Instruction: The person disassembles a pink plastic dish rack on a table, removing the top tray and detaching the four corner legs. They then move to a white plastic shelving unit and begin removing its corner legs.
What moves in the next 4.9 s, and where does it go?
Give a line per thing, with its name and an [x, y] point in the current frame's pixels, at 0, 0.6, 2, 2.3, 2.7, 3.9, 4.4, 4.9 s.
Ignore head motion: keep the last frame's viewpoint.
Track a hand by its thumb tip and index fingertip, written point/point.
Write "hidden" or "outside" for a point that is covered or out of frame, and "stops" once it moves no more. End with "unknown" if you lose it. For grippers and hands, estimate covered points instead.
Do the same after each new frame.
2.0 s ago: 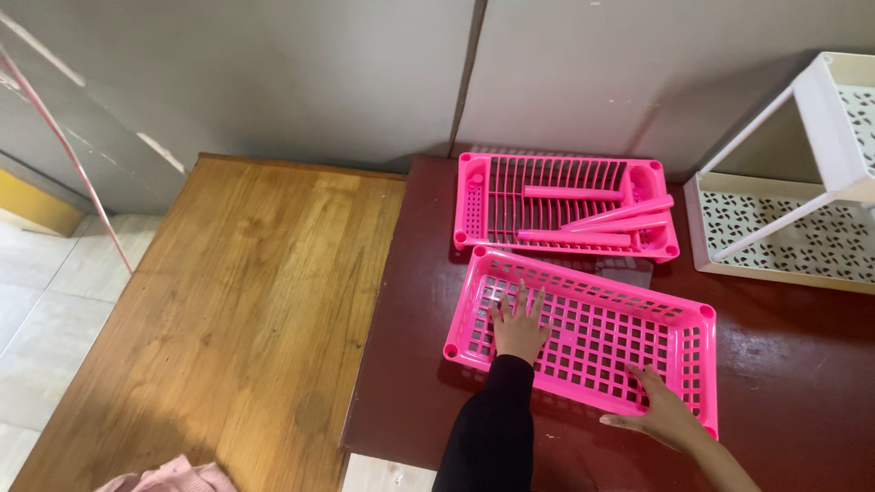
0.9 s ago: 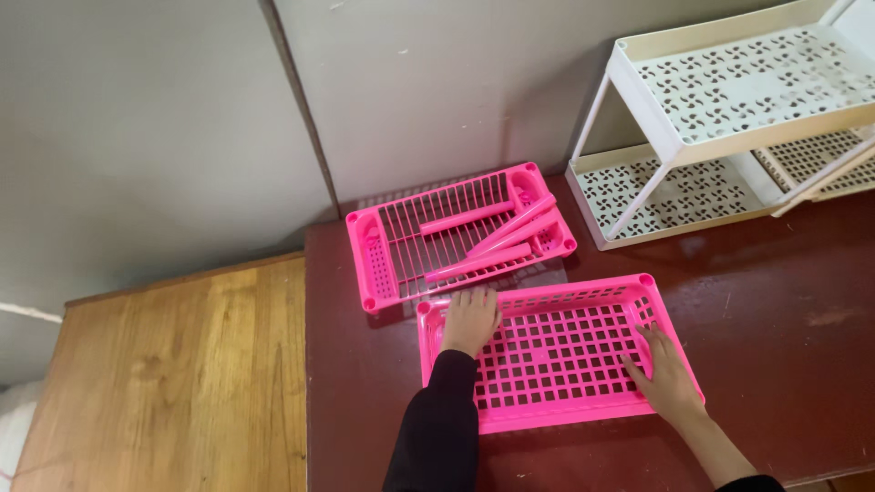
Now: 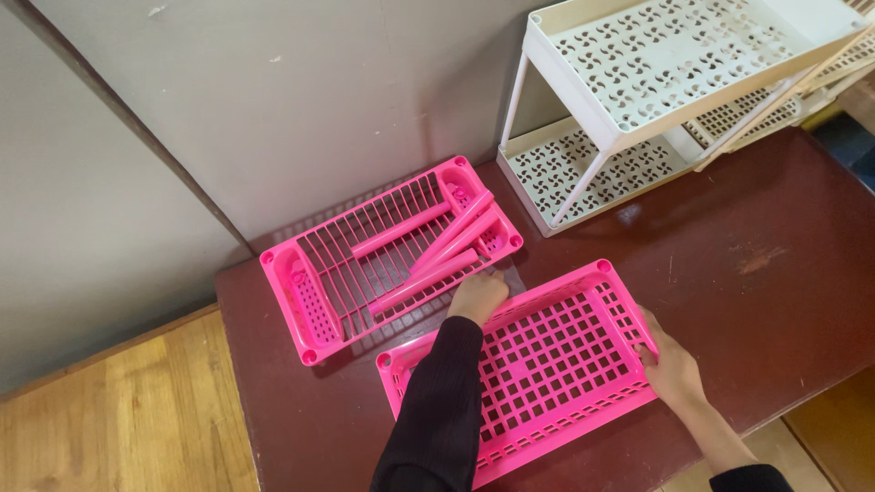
pink plastic lattice basket tray: [526, 369] [527, 365] [418, 260] [418, 248] [400, 254] [374, 236] stops
left hand: [493, 293]/[493, 292] [435, 275]/[431, 252] [372, 203]/[367, 200] [365, 206]/[360, 199] [495, 302]/[478, 239] [533, 327]/[518, 311] [628, 286]/[632, 248] [655, 258]/[662, 216]
right hand: [644, 348]/[643, 303] [644, 351]/[657, 314] [560, 288]/[552, 266] [557, 288]/[561, 258] [542, 286]/[540, 257] [644, 314]/[634, 303] [760, 317]/[758, 293] [788, 280]/[786, 251]

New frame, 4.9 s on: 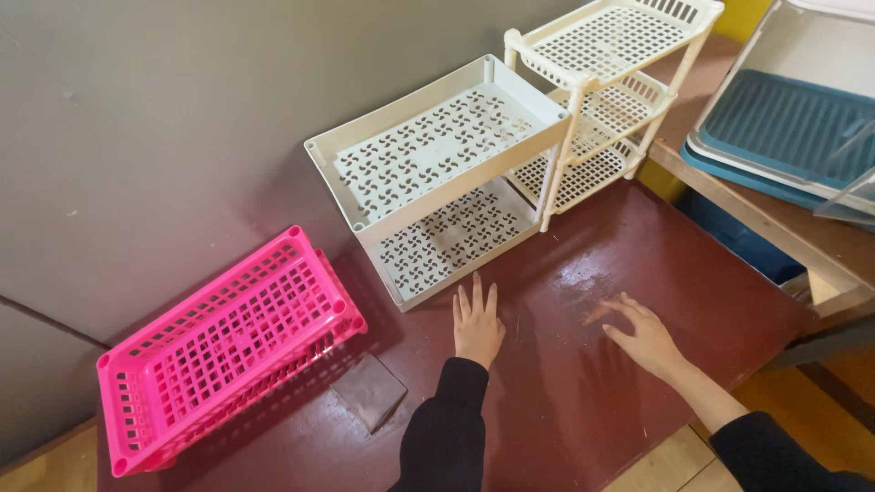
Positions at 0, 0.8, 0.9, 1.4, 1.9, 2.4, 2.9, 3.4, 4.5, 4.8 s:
white two-tier shelf with pinwheel cutouts: [440, 171] [440, 171] [440, 171] [452, 178] [463, 188] [468, 186] [467, 189] [469, 178] [461, 212] [467, 210]
left hand: [495, 321]/[492, 283] [443, 282]/[445, 251] [418, 262]/[388, 246] [385, 260]/[397, 276] [375, 270]/[383, 278] [381, 272]/[392, 287] [369, 255]/[378, 263] [390, 269]/[363, 271] [578, 194]/[571, 198] [602, 186]/[575, 204]
right hand: [607, 330]/[604, 302] [548, 255]/[545, 211] [541, 234]/[538, 186] [506, 196]/[522, 162] [494, 234]/[493, 204] [492, 227]/[505, 205] [486, 232]/[499, 204] [491, 231]/[508, 203] [561, 233]/[559, 246] [568, 216]/[567, 233]

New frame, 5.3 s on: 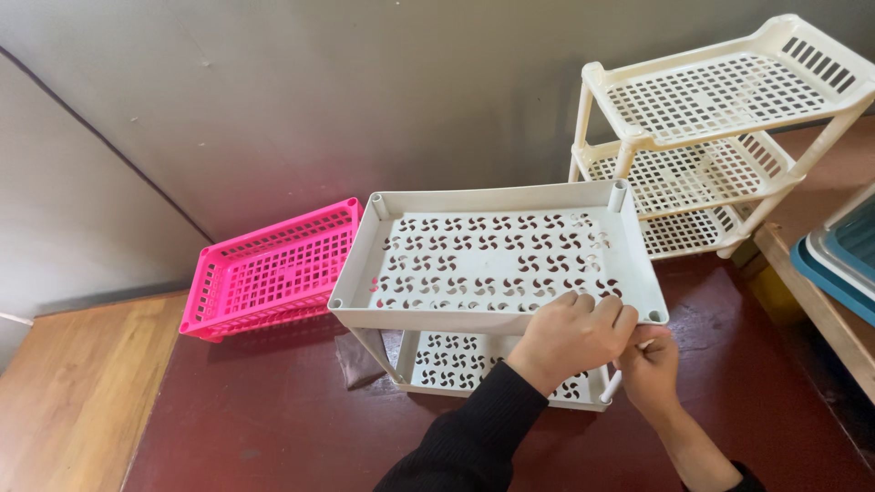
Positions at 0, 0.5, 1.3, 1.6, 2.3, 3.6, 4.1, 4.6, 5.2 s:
white two-tier shelf with pinwheel cutouts: [492, 276] [494, 275] [492, 283] [492, 285] [487, 310] [466, 320] [481, 332] [500, 346] [485, 350]
left hand: [633, 319]/[605, 326] [668, 322]/[609, 328] [660, 337]/[608, 340] [655, 343]/[609, 346] [626, 371]/[574, 373] [446, 381]/[425, 394] [422, 371]/[413, 367] outside outside
right hand: [619, 335]/[617, 351] [628, 323]/[627, 349] [627, 344]/[630, 366] [625, 358]/[623, 361] [664, 310]/[632, 319] [599, 359]/[590, 357] [580, 401]/[584, 424] [598, 436]/[593, 424] [587, 447]/[576, 454]

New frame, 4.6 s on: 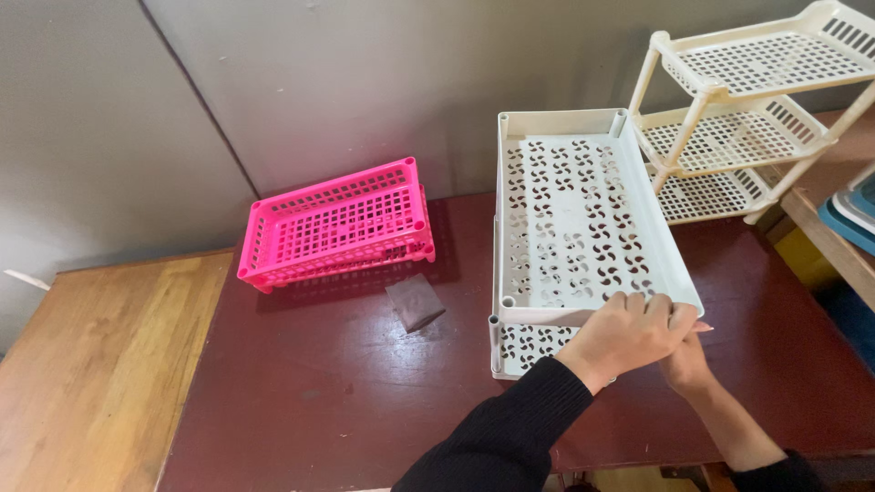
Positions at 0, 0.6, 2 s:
white two-tier shelf with pinwheel cutouts: [581, 230] [574, 226] [525, 198]
left hand: [711, 321]/[672, 312] [697, 321]/[650, 314] [615, 271]/[567, 281]
right hand: [654, 318]/[648, 314] [647, 324]/[639, 329] [588, 307]/[588, 311]

